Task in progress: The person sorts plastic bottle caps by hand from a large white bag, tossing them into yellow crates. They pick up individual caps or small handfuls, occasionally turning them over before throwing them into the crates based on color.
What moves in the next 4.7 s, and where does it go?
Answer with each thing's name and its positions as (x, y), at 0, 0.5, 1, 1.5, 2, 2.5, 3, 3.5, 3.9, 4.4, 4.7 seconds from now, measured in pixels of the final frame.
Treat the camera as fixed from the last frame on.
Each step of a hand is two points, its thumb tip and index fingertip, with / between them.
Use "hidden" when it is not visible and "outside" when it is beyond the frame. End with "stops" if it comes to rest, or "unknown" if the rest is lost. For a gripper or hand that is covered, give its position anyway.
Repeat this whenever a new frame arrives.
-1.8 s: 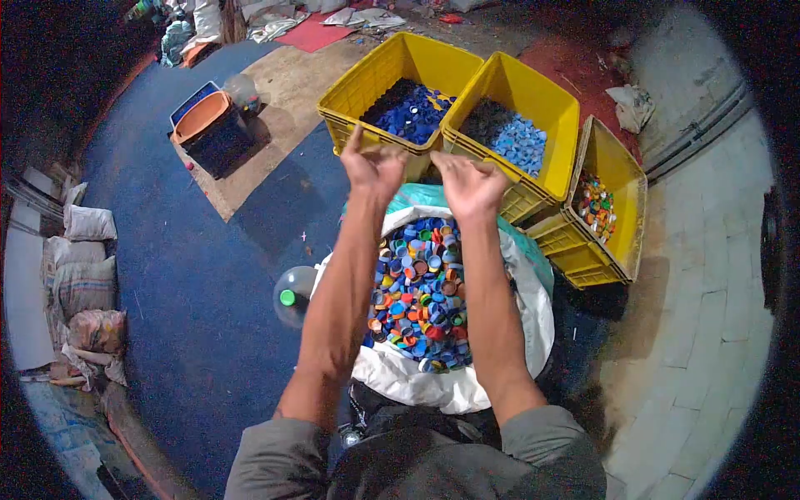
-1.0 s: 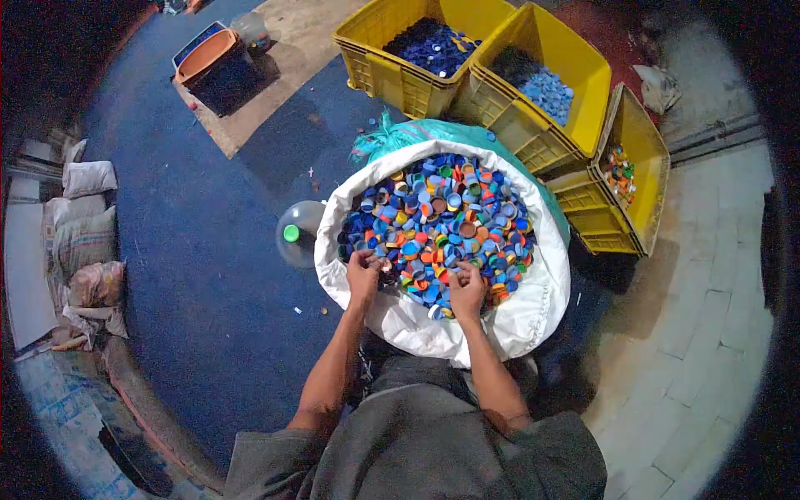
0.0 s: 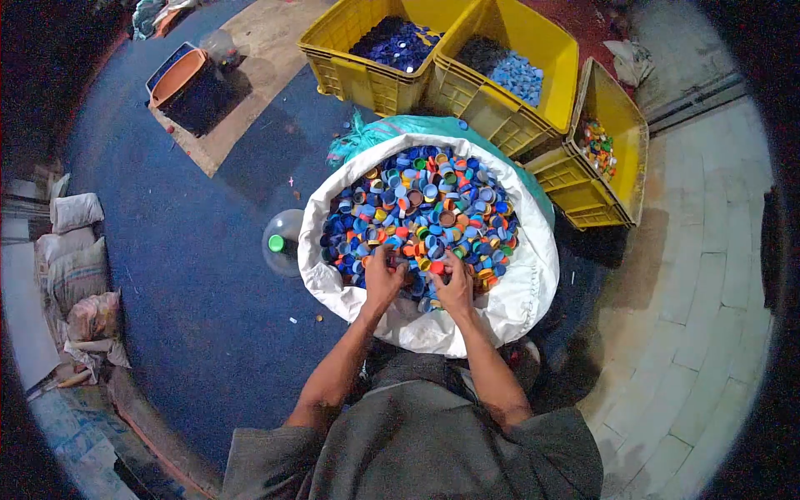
handful of red and orange bottle caps: (438, 267) (464, 288) (458, 290) (438, 255) (430, 251) (448, 284) (456, 293) (453, 295) (441, 273) (440, 270) (465, 262)
handful of red bottle caps: (391, 256) (408, 249) (405, 244) (358, 267) (362, 272) (384, 240) (400, 232) (394, 233) (363, 266) (378, 274) (394, 259)
left hand: (403, 266)/(391, 247) (417, 261)/(408, 232) (415, 257)/(411, 229) (361, 253)/(364, 249) (369, 257)/(365, 254) (398, 240)/(384, 221) (404, 232)/(395, 219) (401, 231)/(394, 227) (357, 247)/(369, 244) (369, 255)/(380, 255) (391, 246)/(408, 248)
right hand: (431, 275)/(448, 252) (477, 285)/(466, 268) (464, 280)/(460, 272) (424, 256)/(438, 245) (416, 252)/(430, 239) (459, 273)/(446, 264) (469, 281)/(459, 280) (450, 280)/(453, 285) (436, 279)/(444, 257) (438, 278)/(441, 254) (475, 256)/(471, 244)

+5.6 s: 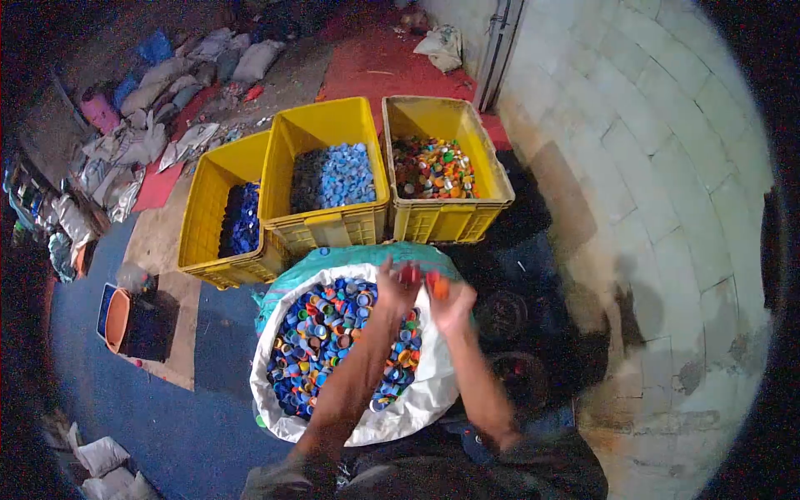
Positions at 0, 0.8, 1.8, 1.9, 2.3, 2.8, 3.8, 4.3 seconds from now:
handful of light blue bottle caps: hidden hidden hidden hidden (350, 370) (365, 367) (364, 362) (352, 353)
handful of grey-blue bottle caps: hidden hidden hidden hidden hidden (328, 383) (326, 377) (322, 402)
left hand: (386, 254)/(407, 264) (289, 369)/(293, 372) (322, 396)/(320, 394) (322, 395)/(320, 394) (325, 393)/(323, 393) (334, 378)/(327, 377) (325, 379)/(327, 371) (315, 387)/(319, 388)
right hand: (461, 282)/(447, 271) (386, 357)/(390, 344) (346, 377)/(338, 358) (346, 378)/(338, 358) (351, 379)/(345, 358) (364, 373)/(368, 351) (356, 365)/(363, 356) (349, 357)/(354, 347)

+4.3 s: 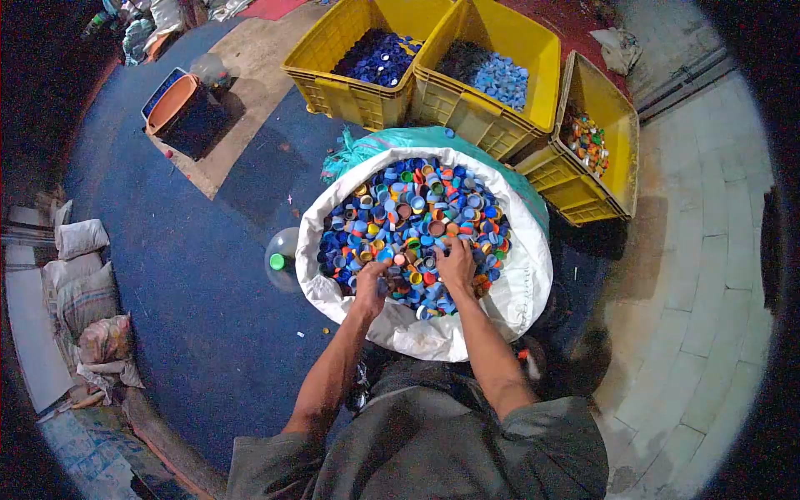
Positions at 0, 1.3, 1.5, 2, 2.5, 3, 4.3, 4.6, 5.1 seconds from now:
handful of light blue bottle caps: (442, 247) (468, 287) (469, 284) (470, 288) hidden hidden hidden hidden hidden
handful of grey-blue bottle caps: (381, 280) (419, 242) (415, 253) (427, 271) hidden hidden hidden hidden hidden
handful of light blue bottle caps: hidden hidden hidden hidden hidden hidden (363, 261) (348, 273) (340, 285)
handful of light blue bottle caps: hidden hidden hidden hidden hidden hidden hidden (406, 252) (389, 251)
left hand: (386, 261)/(387, 263) (425, 240)/(419, 231) (418, 243)/(424, 243) (422, 252)/(432, 257) (473, 77)/(501, 96) (358, 258)/(364, 259) (375, 261)/(369, 253) (341, 269)/(347, 260) (332, 270)/(338, 271)
right hand: (437, 249)/(449, 242) (482, 279)/(469, 272) (482, 278)/(469, 268) (481, 285)/(472, 271) (592, 165)/(580, 149) (450, 281)/(454, 277) (418, 277)/(422, 270) (400, 254)/(404, 243) (385, 253)/(384, 234)

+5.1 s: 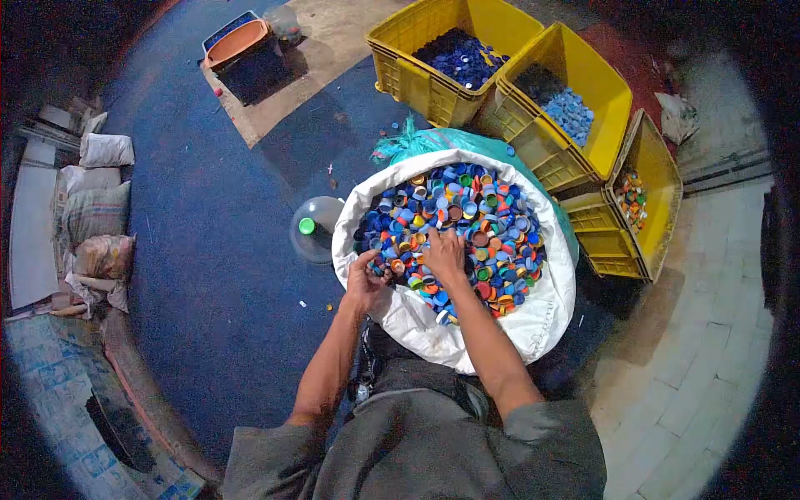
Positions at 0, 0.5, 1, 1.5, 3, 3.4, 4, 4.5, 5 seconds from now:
handful of light blue bottle caps: (376, 267) (411, 233) (442, 214) (417, 239) (486, 239) (581, 142) hidden hidden hidden
handful of light blue bottle caps: (431, 247) (464, 253) (477, 292) (484, 246) (511, 261) (598, 173) hidden hidden hidden
left hand: (373, 251)/(377, 253) (427, 233)/(416, 222) (448, 221)/(444, 201) (422, 223)/(427, 212) (479, 216)/(495, 225) (569, 121)/(578, 136) (454, 195)/(457, 202) (419, 259)/(415, 254) (418, 260)/(415, 256)
right hand: (426, 249)/(431, 230) (459, 255)/(464, 241) (487, 282)/(485, 267) (474, 244)/(483, 241) (526, 260)/(518, 245) (621, 189)/(616, 177) (527, 256)/(533, 253) (482, 252)/(505, 237) (475, 246)/(500, 227)

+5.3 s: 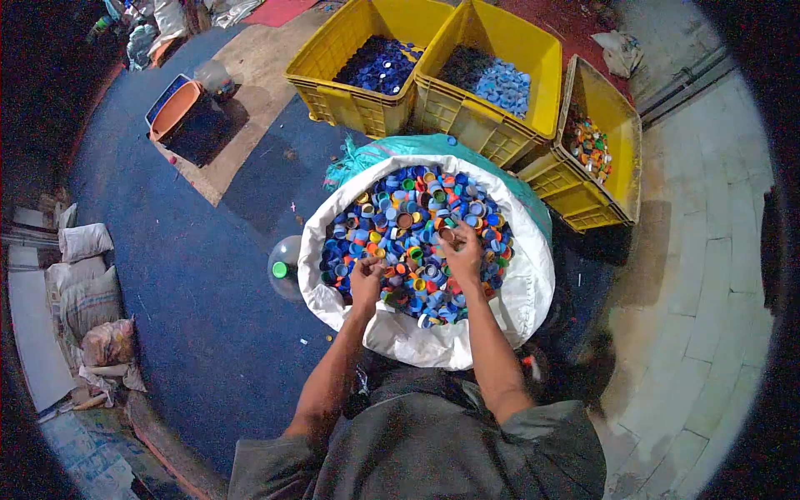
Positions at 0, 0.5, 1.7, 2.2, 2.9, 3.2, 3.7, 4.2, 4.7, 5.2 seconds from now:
handful of brown bottle caps: (448, 236) (466, 296) (426, 195) (435, 194) (472, 278) (479, 282) (503, 292) hidden hidden hidden
handful of brown bottle caps: hidden (400, 222) (353, 289) (371, 284) (384, 276) (405, 268) (477, 265) hidden hidden hidden
left hand: (383, 264)/(377, 259) (405, 229)/(394, 209) (339, 267)/(351, 272) (383, 278)/(375, 277) (395, 276)/(387, 267) (406, 261)/(411, 259) (479, 249)/(490, 253) (608, 112)/(627, 142) (421, 230)/(419, 239) (381, 275)/(383, 272)
right hand: (441, 240)/(458, 223) (482, 281)/(467, 278) (421, 201)/(422, 180) (428, 200)/(434, 182) (487, 269)/(471, 259) (493, 279)/(479, 264) (516, 302)/(509, 284) (662, 226)/(657, 209) (493, 276)/(499, 270) (439, 260)/(447, 240)

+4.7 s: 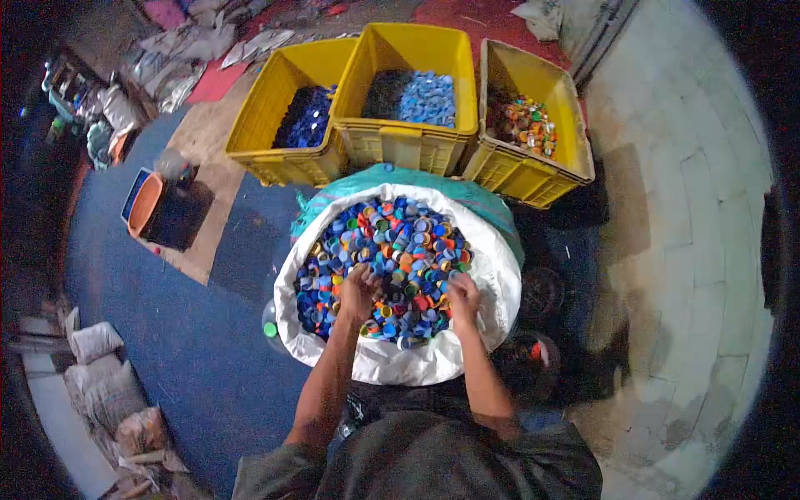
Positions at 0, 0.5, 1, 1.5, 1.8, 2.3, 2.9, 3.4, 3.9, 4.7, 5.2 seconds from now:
handful of light blue bottle caps: hidden hidden (383, 261) (403, 287) (409, 298) (402, 292) (356, 246) (352, 268) (370, 269) (392, 283) (393, 281)
handful of grey-blue bottle caps: hidden hidden hidden (332, 278) (331, 268) (333, 265) (334, 311) (338, 286) (337, 285) (325, 254) (348, 271)
left hand: (364, 264)/(364, 272) (346, 312)/(349, 309) (338, 312)/(339, 311) (343, 280)/(329, 272) (342, 269)/(326, 247) (343, 262)/(332, 242) (326, 297)/(334, 296) (336, 274)/(344, 275) (342, 276)/(332, 273) (331, 250)/(319, 246) (343, 265)/(350, 259)
right hand: (449, 284)/(455, 276) (392, 285)/(393, 265) (381, 276)/(374, 248) (408, 281)/(400, 273) (416, 292)/(407, 283) (399, 285)/(396, 280) (350, 249)/(359, 236) (349, 282)/(350, 253) (368, 275)/(368, 260) (394, 278)/(386, 269) (400, 276)/(390, 264)

